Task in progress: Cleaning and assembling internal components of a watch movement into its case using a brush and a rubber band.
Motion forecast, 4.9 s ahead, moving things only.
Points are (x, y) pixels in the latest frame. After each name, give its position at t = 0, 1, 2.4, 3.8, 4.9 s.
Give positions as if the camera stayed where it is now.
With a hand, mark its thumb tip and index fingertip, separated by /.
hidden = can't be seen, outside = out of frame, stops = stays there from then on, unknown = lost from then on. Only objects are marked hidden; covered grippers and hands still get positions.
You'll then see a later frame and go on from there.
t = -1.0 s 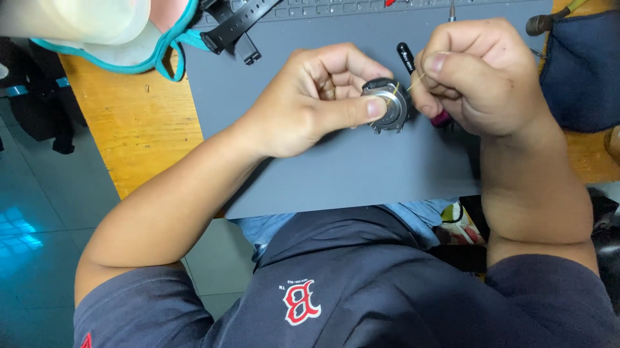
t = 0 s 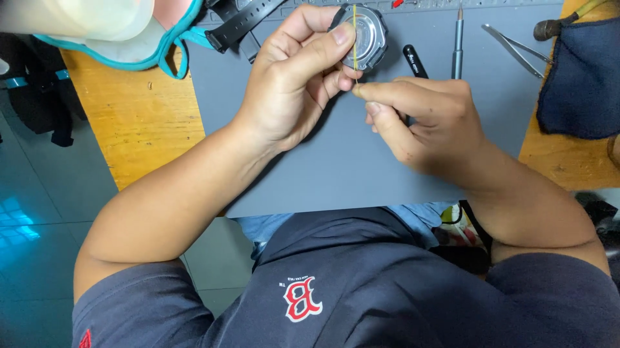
black watch case with steel back: (361, 37) (384, 86) (380, 63) (360, 45) (370, 49)
yellow rubber band: (355, 46) (397, 90) (400, 43) (364, 58) (373, 65)
left hand: (346, 36)/(348, 29) (390, 90)/(392, 76) (370, 57)/(381, 28) (346, 56)/(349, 30) (360, 57)/(357, 42)
right hand: (379, 100)/(358, 93) (453, 161)/(465, 60) (531, 87)/outside (346, 126)/(353, 127) (355, 165)/(360, 140)

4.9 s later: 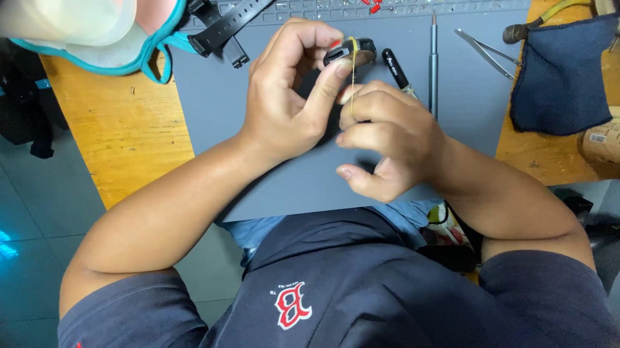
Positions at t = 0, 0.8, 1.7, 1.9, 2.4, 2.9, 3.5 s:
black watch case with steel back: (351, 52) (355, 67) (367, 118) (373, 114) (374, 91) (366, 68) (357, 42)
yellow rubber band: (354, 68) (371, 65) (356, 117) (365, 117) (370, 88) (362, 61) (348, 38)
left hand: (341, 59)/(337, 46) (358, 71)/(350, 59) (357, 100)/(364, 110) (362, 111)/(399, 62) (363, 86)/(387, 61) (354, 65)/(376, 39) (343, 43)/(356, 19)
right hand: (340, 165)/(344, 140) (382, 160)/(401, 108) (451, 206)/(418, 25) (388, 131)/(408, 38) (393, 105)/(464, 51) (364, 104)/(413, 87) (378, 69)/(377, 49)

